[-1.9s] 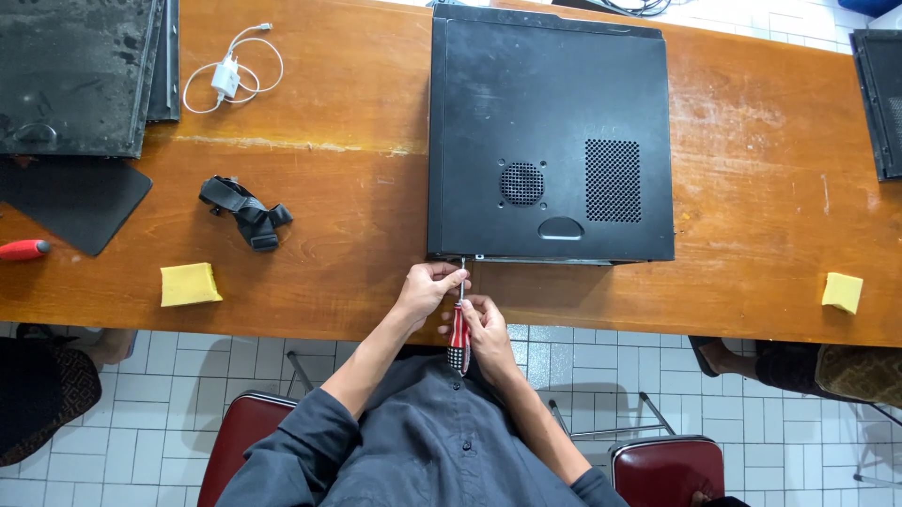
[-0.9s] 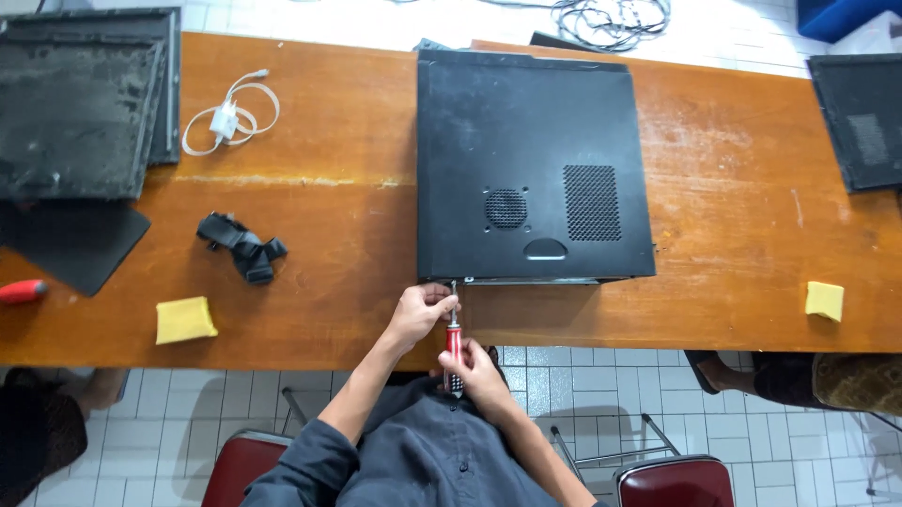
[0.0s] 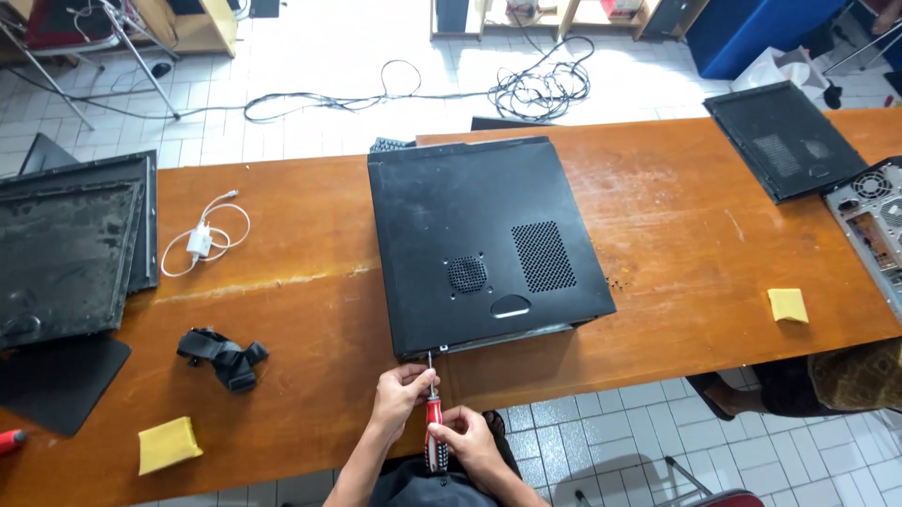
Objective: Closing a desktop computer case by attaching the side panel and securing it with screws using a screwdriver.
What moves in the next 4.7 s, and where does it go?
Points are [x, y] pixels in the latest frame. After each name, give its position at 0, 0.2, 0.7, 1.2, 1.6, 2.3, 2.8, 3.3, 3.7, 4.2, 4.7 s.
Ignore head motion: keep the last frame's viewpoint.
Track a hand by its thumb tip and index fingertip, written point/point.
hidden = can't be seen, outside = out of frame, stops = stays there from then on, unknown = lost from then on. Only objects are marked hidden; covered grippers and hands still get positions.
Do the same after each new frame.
left hand: [433, 372]/[432, 371] [432, 370]/[442, 366] [438, 368]/[435, 368] [439, 381]/[445, 379] [432, 386]/[446, 376] [439, 393]/[448, 388] [442, 401]/[440, 391] stops

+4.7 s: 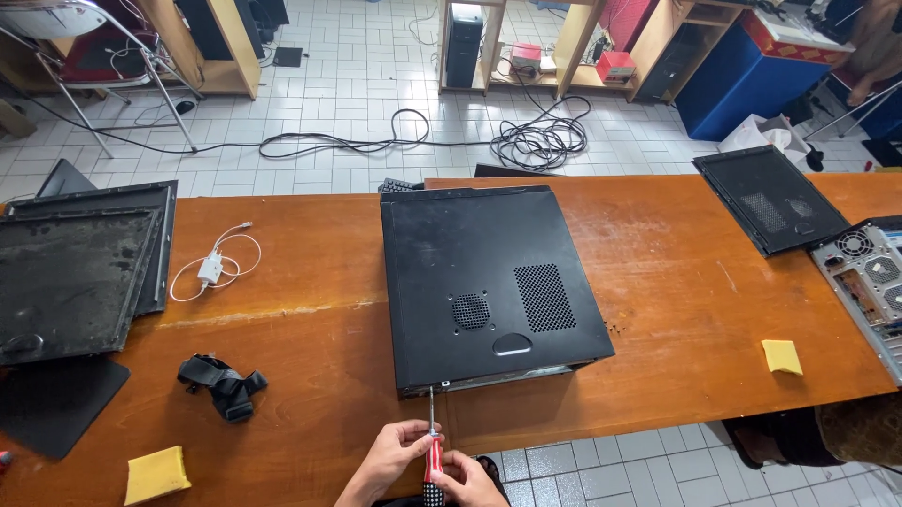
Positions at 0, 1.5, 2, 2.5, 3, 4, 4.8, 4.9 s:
left hand: [435, 438]/[440, 429] [439, 438]/[443, 428] [406, 367]/[407, 352] [429, 370]/[414, 329] stops
right hand: [431, 475]/[430, 466] [428, 478]/[441, 476] [436, 468]/[436, 470] [439, 457]/[439, 470] [453, 443]/[443, 463] [431, 462]/[450, 465] [439, 456]/[450, 470] [441, 455]/[442, 465]

